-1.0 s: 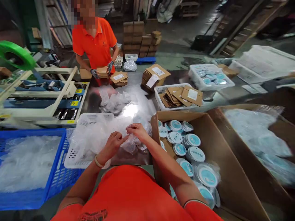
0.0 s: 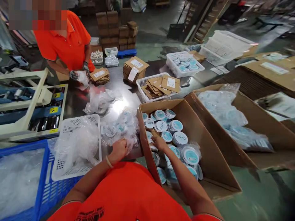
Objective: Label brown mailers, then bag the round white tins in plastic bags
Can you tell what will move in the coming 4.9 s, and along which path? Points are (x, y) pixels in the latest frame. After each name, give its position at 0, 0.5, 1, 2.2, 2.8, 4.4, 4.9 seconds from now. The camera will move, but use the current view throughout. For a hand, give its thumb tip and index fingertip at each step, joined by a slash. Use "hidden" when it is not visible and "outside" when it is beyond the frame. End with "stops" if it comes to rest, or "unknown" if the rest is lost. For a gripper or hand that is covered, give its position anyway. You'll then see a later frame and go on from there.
clear plastic bag: (126, 136) (123, 142) (115, 139) hidden hidden hidden hidden
round white tin: (149, 136) (124, 136) (113, 130) hidden hidden hidden hidden
clear plastic bag: hidden hidden hidden (127, 124) (123, 132) (129, 138) (129, 140)
left hand: (126, 146)/(126, 148) (117, 140)/(121, 133) unknown
right hand: (150, 139)/(154, 140) (126, 138)/(124, 133) (118, 133)/(115, 130) unknown

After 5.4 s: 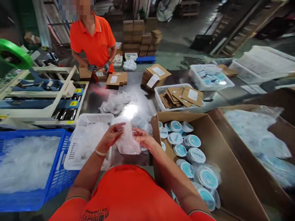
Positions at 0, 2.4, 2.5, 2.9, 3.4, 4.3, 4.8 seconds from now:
clear plastic bag: (128, 141) (140, 134) (140, 133) (138, 131) (138, 131) hidden hidden
clear plastic bag: hidden hidden hidden (98, 140) (104, 139) (142, 140) (139, 142)
left hand: (124, 131)/(125, 124) (140, 133)/(146, 133) unknown
right hand: (134, 138)/(131, 129) (146, 135)/(143, 132) (144, 136)/(139, 129) (140, 134)/(136, 129) (107, 142)/(108, 137) (154, 132)/(155, 130) (161, 164)/(161, 162)

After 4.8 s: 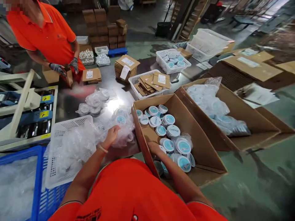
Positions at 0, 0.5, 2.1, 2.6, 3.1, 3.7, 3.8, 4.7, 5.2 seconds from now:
clear plastic bag: (122, 134) (124, 142) (122, 129) (125, 126) (123, 124) (122, 121) (120, 119) hidden hidden
round white tin: hidden (124, 136) (122, 121) (124, 122) (123, 122) (122, 122) (120, 120) hidden hidden
bunch of bagged white tins: (94, 102) (94, 102) (94, 102) (94, 102) (92, 94) stops
clear plastic bag: hidden hidden hidden hidden hidden (85, 127) (87, 136) (123, 128) (124, 124)
left hand: (121, 128)/(119, 130) (121, 141)/(124, 137) (119, 117)/(124, 113) (105, 112)/(94, 110) (97, 97)/(91, 96) (85, 114)/(83, 115) (89, 126)/(84, 125) (115, 126)/(113, 127) (113, 132)/(121, 126)
right hand: (146, 148)/(147, 146) (126, 140)/(125, 134) (119, 108)/(120, 109) (124, 117)/(125, 115) unknown

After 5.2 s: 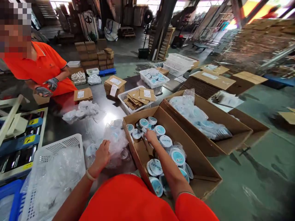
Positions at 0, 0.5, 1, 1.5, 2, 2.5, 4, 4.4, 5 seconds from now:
clear plastic bag: (115, 141) (108, 152) (99, 157) (103, 154) hidden hidden hidden hidden hidden
round white tin: (145, 131) (107, 139) (97, 147) hidden hidden hidden hidden hidden hidden
clear plastic bag: hidden hidden hidden (69, 165) (96, 145) (98, 155) (106, 152) (105, 144) (99, 135)
left hand: (105, 151)/(113, 143) (100, 146)/(106, 135) (93, 146)/(96, 144) (62, 152)/(65, 153) (101, 168)/(98, 162) (91, 152)/(91, 152) (91, 141)/(94, 131) (92, 135)/(99, 130) (101, 164)/(100, 157)
right hand: (145, 134)/(147, 131) (110, 142)/(111, 137) (102, 145)/(102, 147) (96, 148)/(95, 149) (94, 134)/(99, 136) unknown

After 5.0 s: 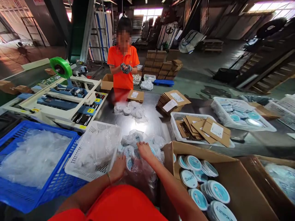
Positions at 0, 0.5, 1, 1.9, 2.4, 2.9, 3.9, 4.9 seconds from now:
clear plastic bag: hidden (127, 158) (143, 160) (146, 170) (145, 163) (143, 166) (137, 142) hidden
round white tin: hidden hidden hidden hidden (173, 157) (143, 153) (136, 139) hidden
clear plastic bag: hidden hidden hidden hidden hidden hidden (87, 144) (143, 151)
left hand: (126, 166)/(127, 160) (126, 150)/(124, 151) (147, 156)/(141, 140) (152, 165)/(146, 158) (139, 168)/(139, 172) unknown
right hand: (140, 149)/(137, 147) (138, 145)/(135, 144) (144, 152)/(147, 146) (151, 160)/(151, 168) (171, 154)/(173, 159) (144, 158)/(144, 153) (139, 151)/(135, 150) (151, 144)/(152, 147)

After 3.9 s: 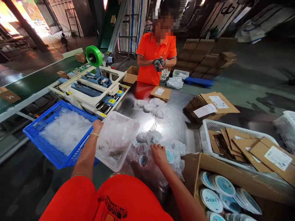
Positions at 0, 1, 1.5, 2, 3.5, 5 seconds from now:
clear plastic bag: (106, 130) (162, 153) (172, 161) (156, 164) (152, 145) hidden
round white tin: hidden hidden hidden (213, 198) (151, 141) hidden
clear plastic bag: hidden hidden hidden hidden (98, 138) (154, 160)
left hand: (104, 121)/(102, 120) (160, 139)/(152, 137) (171, 168)/(170, 166) (150, 154)/(154, 158) (97, 131)/(94, 130) (147, 165)/(148, 160)
right hand: (156, 151)/(151, 149) (175, 148)/(174, 152) (182, 155)/(179, 159) (210, 195)/(219, 201) (155, 159)/(152, 159) unknown

